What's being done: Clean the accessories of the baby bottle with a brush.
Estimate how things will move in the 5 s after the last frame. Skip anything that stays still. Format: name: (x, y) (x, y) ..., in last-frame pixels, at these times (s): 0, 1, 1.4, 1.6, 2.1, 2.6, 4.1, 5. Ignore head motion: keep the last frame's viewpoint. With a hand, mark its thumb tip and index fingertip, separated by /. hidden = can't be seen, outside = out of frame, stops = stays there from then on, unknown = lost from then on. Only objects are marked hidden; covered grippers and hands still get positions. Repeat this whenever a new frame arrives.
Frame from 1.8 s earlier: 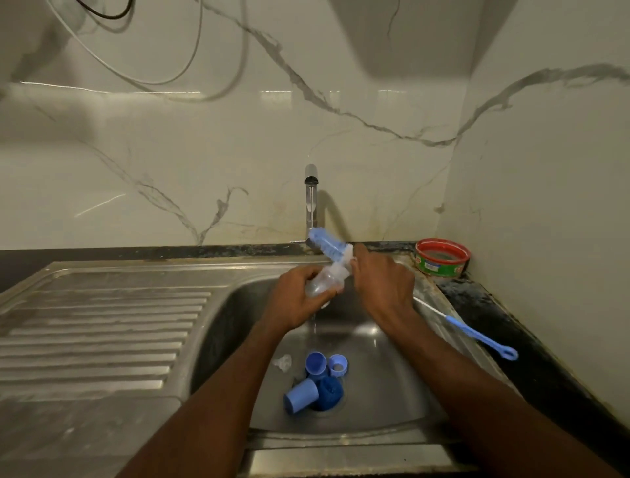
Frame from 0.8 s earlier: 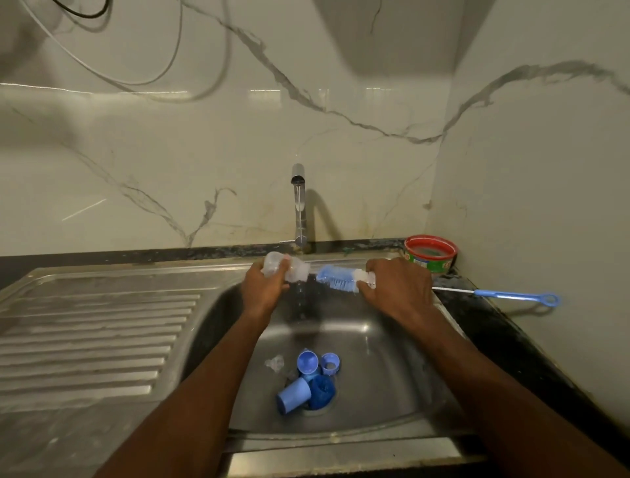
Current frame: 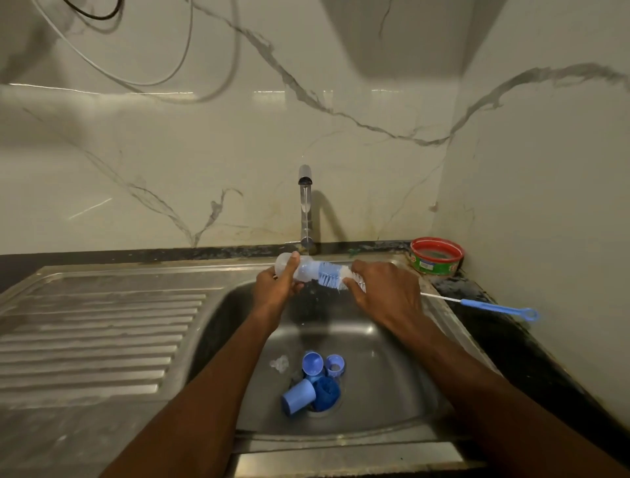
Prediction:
blue and white bottle brush: (423, 294) (415, 290) (416, 292) (409, 292) (413, 293) (411, 294) (399, 296) (413, 299)
small clear baby bottle with blue print: (297, 267) (314, 287) (321, 278) (309, 284) (318, 277) (317, 283) (305, 301) (315, 290)
left hand: (298, 257)/(297, 268) (313, 306)/(315, 262) (324, 302)/(318, 261) (315, 294)/(306, 266) (317, 290)/(314, 264) (319, 307)/(314, 266) (319, 318)/(310, 272) (315, 302)/(315, 275)
right hand: (346, 276)/(353, 266) (338, 283)/(341, 271) (346, 277)/(352, 265) (334, 285)/(340, 274) (345, 281)/(349, 267) (342, 281)/(346, 269) (325, 300)/(329, 291) (342, 284)/(351, 275)

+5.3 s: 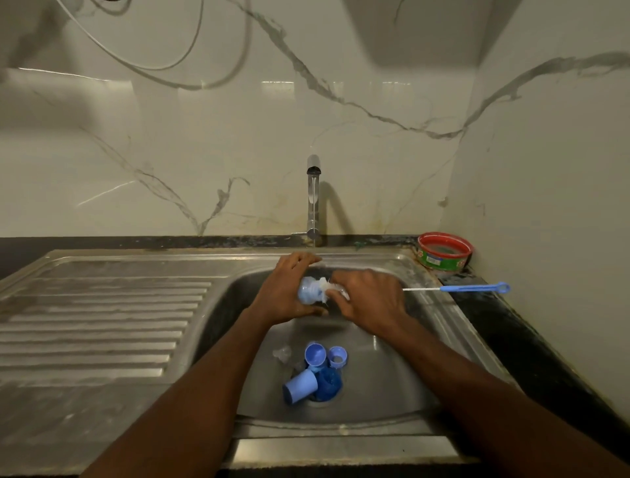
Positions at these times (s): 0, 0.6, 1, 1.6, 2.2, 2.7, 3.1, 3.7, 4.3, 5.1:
blue and white bottle brush: (407, 289) (412, 298) (408, 294) (409, 295) (409, 293) (407, 291) (418, 305) (418, 305) (444, 292) (434, 301)
small clear baby bottle with blue print: (309, 290) (314, 295) (308, 291) (311, 289) (310, 291) (309, 296) (316, 281) (315, 281) (310, 278) (303, 273)
left hand: (327, 309)/(319, 262) (329, 314)/(325, 273) (320, 306)/(311, 274) (323, 303)/(316, 258) (325, 309)/(318, 265) (318, 314)/(316, 272) (322, 294)/(320, 263) (313, 295)/(323, 266) (305, 287)/(314, 257) (317, 277)/(297, 263)
right hand: (329, 287)/(334, 278) (332, 285)/(337, 272) (328, 285)/(334, 277) (327, 288)/(334, 277) (327, 285)/(331, 268) (327, 295)/(333, 286) (339, 275)/(352, 270) (336, 277)/(348, 270) (357, 275)/(367, 266) (350, 309)/(362, 297)

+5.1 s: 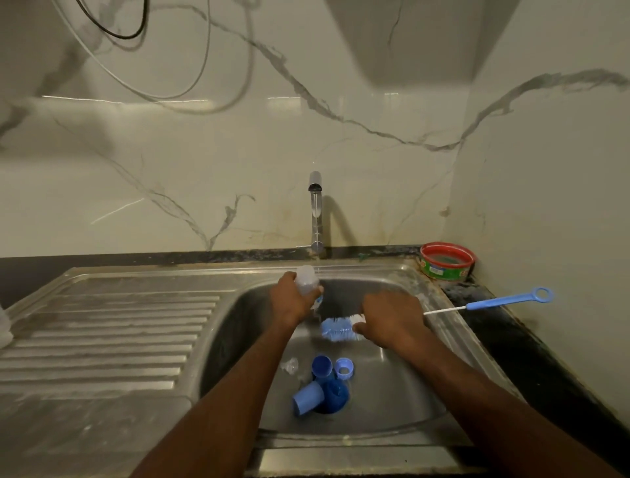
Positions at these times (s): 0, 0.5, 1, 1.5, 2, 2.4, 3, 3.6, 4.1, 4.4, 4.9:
small clear baby bottle with blue print: (308, 285) (319, 282) (316, 292) (318, 281) (317, 291) (320, 292) (313, 311) (315, 289) (318, 283) (320, 286) (318, 299)
left hand: (322, 289)/(302, 275) (328, 286)/(311, 271) (323, 295)/(307, 284) (323, 288)/(307, 276) (325, 292)/(311, 278) (323, 307)/(319, 273) (300, 315)/(318, 291) (323, 298)/(307, 281) stops
right hand: (354, 321)/(365, 308) (350, 329)/(361, 314) (349, 330)/(361, 318) (349, 331)/(362, 318) (356, 328)/(367, 315) (364, 328)/(374, 317) (366, 328)/(376, 315) (360, 329)/(371, 316) stops

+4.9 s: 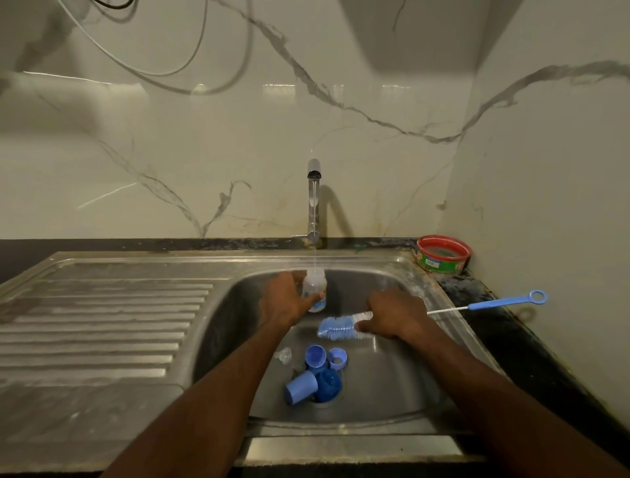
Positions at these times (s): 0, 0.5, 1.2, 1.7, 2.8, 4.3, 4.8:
blue and white bottle brush: (433, 311) (430, 312) (434, 312) (437, 310) (423, 317) (170, 272) (176, 265)
small clear baby bottle with blue print: (314, 289) (313, 282) (311, 280) (302, 302) (281, 316) (8, 284) (1, 287)
left hand: (321, 288)/(304, 273) (320, 285)/(305, 269) (320, 285)/(309, 271) (310, 308)/(294, 278) (290, 318)/(274, 291) (11, 282)/outside (21, 264)/outside
right hand: (355, 321)/(366, 309) (354, 321)/(365, 310) (355, 320)/(367, 310) (361, 316)/(368, 304) (353, 315)/(356, 306) (110, 273)/(110, 266) (111, 264)/(114, 258)

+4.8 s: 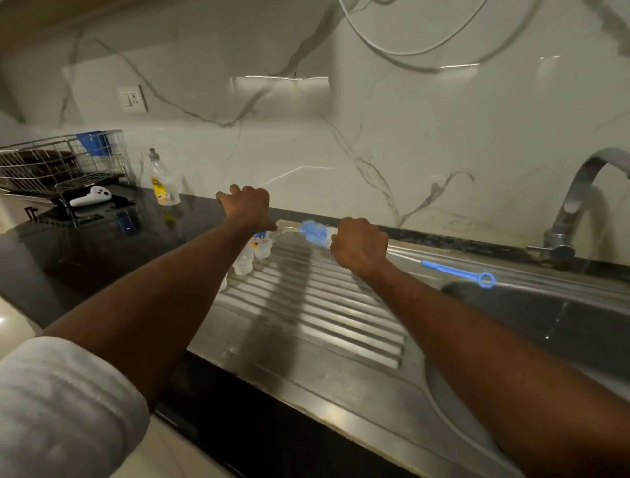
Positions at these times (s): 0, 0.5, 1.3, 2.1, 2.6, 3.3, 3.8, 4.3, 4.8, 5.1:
blue and white bottle brush: (396, 254) (610, 323) outside outside outside outside outside outside outside outside
clear silicone bottle nipple: (494, 388) (494, 388) (498, 388) (566, 305) (558, 309) hidden hidden hidden hidden hidden
left hand: (276, 227)/(257, 205) (442, 281)/(433, 264) (480, 393)/(498, 384) (568, 311)/(559, 298) (554, 300)/(563, 302) (590, 295)/(586, 294) (574, 301)/(573, 312) (595, 302)/(598, 305) (557, 284)/(576, 291) (576, 289)/(593, 294)
right hand: (342, 241)/(343, 236) (494, 296)/(495, 286) (627, 370)/(627, 358) outside outside outside outside outside (626, 317)/outside (628, 306)/outside

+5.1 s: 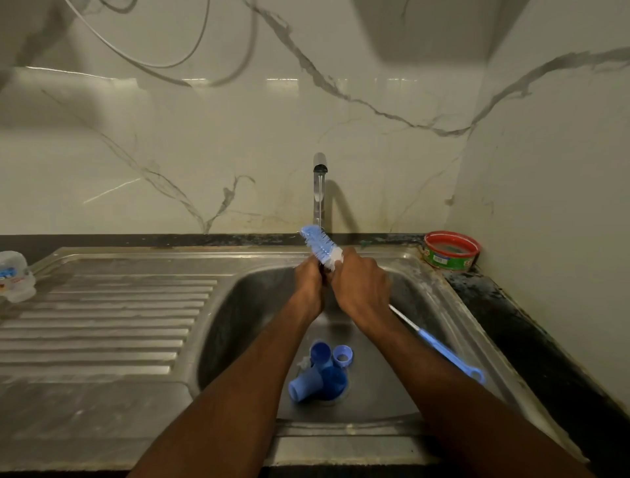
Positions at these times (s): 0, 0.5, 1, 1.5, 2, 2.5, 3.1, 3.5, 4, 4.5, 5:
blue and white bottle brush: (393, 307) (399, 310) (402, 306) (410, 301) (405, 301) (407, 301) (406, 309) (406, 308) (418, 298) (457, 291) (450, 284)
clear silicone bottle nipple: hidden hidden (311, 262) (313, 262) (315, 261) (317, 261) hidden hidden hidden (325, 262) (314, 263)
left hand: (322, 258)/(332, 259) (304, 256)/(317, 260) (309, 254)/(314, 258) (312, 256)/(313, 259) (309, 256)/(311, 256) (312, 256)/(317, 258) (326, 251)/(335, 258) (321, 256)/(330, 255) (327, 256)/(331, 257) (331, 271)/(321, 256) (323, 270)/(324, 249)
right hand: (337, 263)/(346, 254) (340, 273)/(345, 260) (344, 272)/(348, 255) (348, 273)/(353, 257) (344, 270)/(347, 258) (350, 267)/(355, 252) (352, 268)/(356, 256) (347, 268)/(354, 250) (359, 266)/(363, 253) (375, 262)/(379, 247) (369, 267)/(376, 265)

